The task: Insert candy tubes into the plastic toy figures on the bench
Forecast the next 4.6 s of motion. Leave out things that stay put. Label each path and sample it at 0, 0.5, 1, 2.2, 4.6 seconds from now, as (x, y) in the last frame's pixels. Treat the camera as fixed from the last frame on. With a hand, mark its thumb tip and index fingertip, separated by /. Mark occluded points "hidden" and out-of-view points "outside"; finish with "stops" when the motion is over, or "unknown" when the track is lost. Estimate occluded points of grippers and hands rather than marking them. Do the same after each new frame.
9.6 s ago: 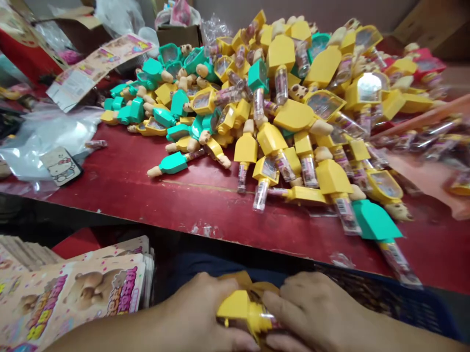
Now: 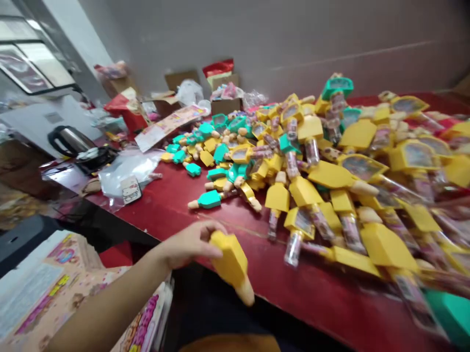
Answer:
yellow plastic toy figure: (231, 260) outside (286, 351) outside (410, 149)
clear candy tube with yellow cap: hidden outside outside outside (370, 158)
left hand: (227, 251)/(226, 236) outside outside/(294, 335) outside (297, 334)/(287, 306)

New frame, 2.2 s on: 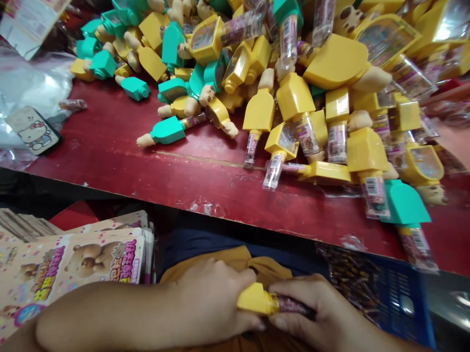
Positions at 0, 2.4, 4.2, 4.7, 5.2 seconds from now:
yellow plastic toy figure: (255, 299) outside stops
clear candy tube with yellow cap: (291, 305) (401, 15) stops
yellow plastic toy figure: hidden (248, 230) outside outside outside
clear candy tube with yellow cap: hidden (339, 231) outside outside outside
teal plastic toy figure: (135, 88) (135, 88) (135, 88) (134, 86) (134, 146)
left hand: (261, 329)/(245, 294) (276, 260)/(262, 230) (146, 108)/(134, 93) (125, 75)/(135, 78) (141, 134)/(136, 135)
right hand: (262, 315)/(271, 329) (411, 236)/(374, 227) outside/(363, 23) outside outside

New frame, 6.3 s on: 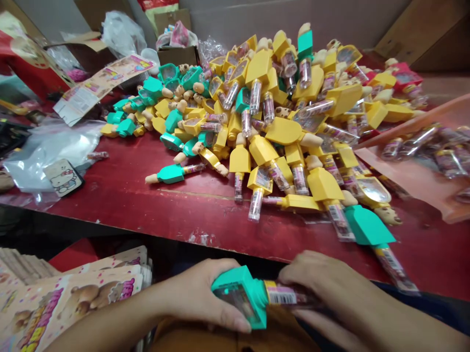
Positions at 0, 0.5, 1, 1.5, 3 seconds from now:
teal plastic toy figure: (239, 296) (252, 334) (255, 351) (246, 339) (249, 321)
clear candy tube with yellow cap: (286, 294) (290, 342) (280, 351) (279, 343) (279, 318)
left hand: (252, 340)/(241, 297) outside/(248, 337) outside/(242, 345) outside/(241, 340) (238, 313)/(238, 299)
right hand: (295, 293)/(281, 293) (284, 342)/(285, 336) outside outside (257, 315)/(277, 343)

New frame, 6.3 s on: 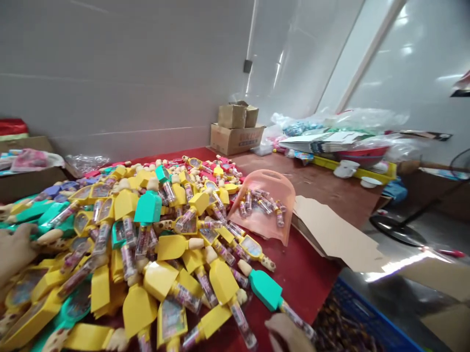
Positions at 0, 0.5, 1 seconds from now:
right hand: (270, 316)/(265, 313) (267, 214)/(271, 212) (257, 229)/(259, 235)

